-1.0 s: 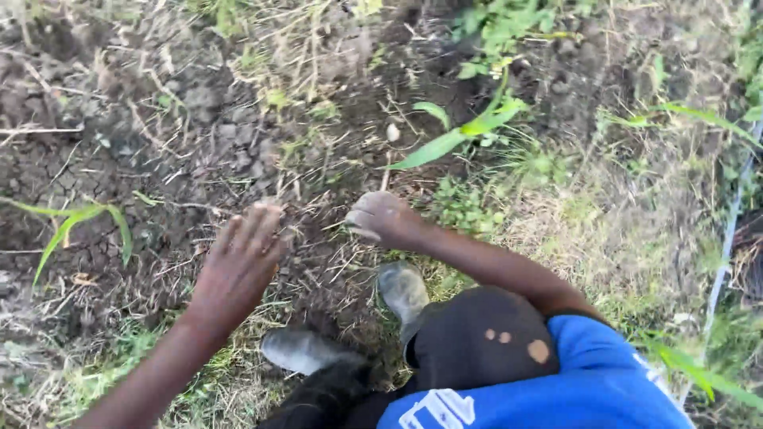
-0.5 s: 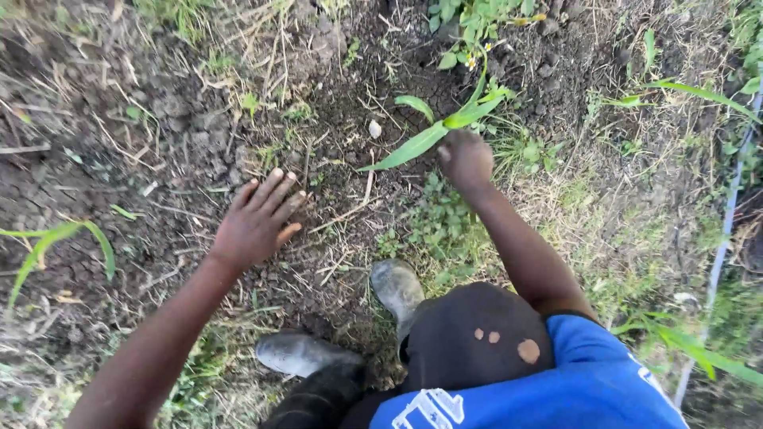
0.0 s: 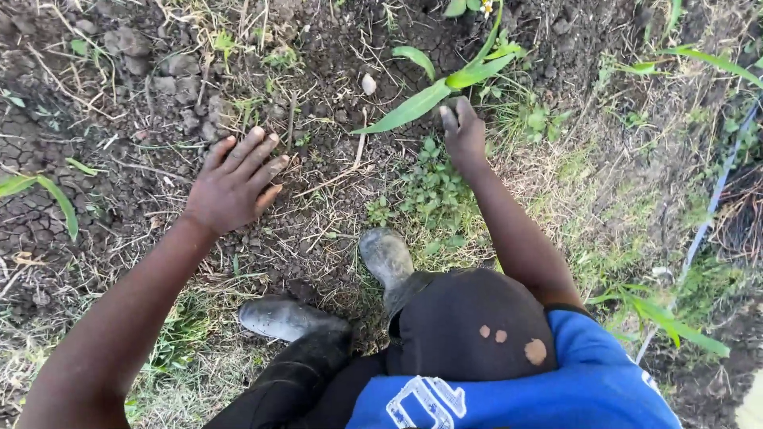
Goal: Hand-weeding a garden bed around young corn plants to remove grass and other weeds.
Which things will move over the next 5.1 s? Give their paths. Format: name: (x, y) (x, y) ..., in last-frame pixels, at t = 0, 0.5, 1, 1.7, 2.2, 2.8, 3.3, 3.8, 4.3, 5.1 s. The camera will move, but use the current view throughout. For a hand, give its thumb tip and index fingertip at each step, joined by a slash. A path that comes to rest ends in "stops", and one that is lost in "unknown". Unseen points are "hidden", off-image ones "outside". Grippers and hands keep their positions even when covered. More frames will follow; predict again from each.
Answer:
clump of leafy green weeds: (435, 187) (435, 187) (426, 182) (428, 201) (376, 208) (415, 236) (466, 206) (394, 219) (352, 214) (390, 203)
left hand: (285, 185)/(285, 158) (279, 188)/(282, 158) (277, 189)/(282, 158) (280, 193)/(285, 162) (278, 194)/(282, 163) (274, 202)/(281, 170) (276, 195)/(282, 164) stops
right hand: (442, 112)/(441, 110) (478, 178)/(492, 154) (442, 169)/(443, 163) (448, 199)/(455, 198) (405, 202)/(390, 169) (399, 167)/(402, 175) (483, 174)/(473, 182) (409, 222)/(400, 201) (385, 221)/(380, 191) (402, 192)/(393, 190)

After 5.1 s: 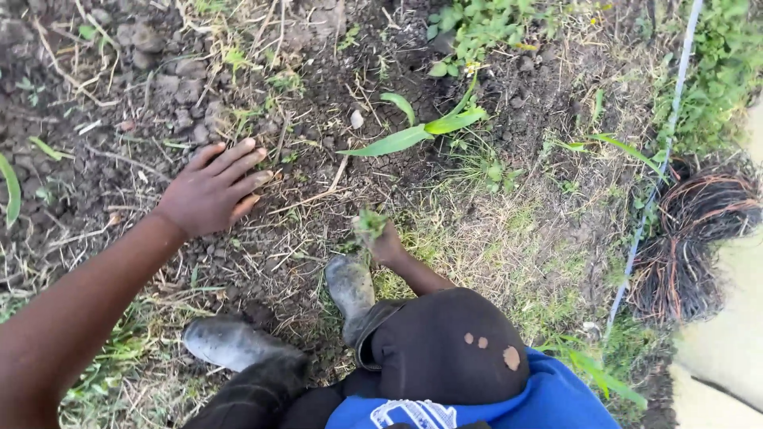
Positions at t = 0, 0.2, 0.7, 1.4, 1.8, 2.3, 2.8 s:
clump of leafy green weeds: (368, 225) (442, 202) (407, 255) (404, 250) (396, 260) (387, 244) hidden
left hand: (263, 198)/(268, 174) (256, 201)/(262, 175) (259, 204)/(270, 174) (262, 204)/(271, 177) (262, 202)/(270, 176) (267, 198)/(273, 174) (273, 177)/(276, 155)
right hand: (376, 220)/(367, 218) (402, 234)/(393, 239) (405, 292)/(421, 277) (419, 245)/(386, 247) (401, 280)/(379, 274) (363, 264)/(367, 258) (352, 279)/(377, 265)

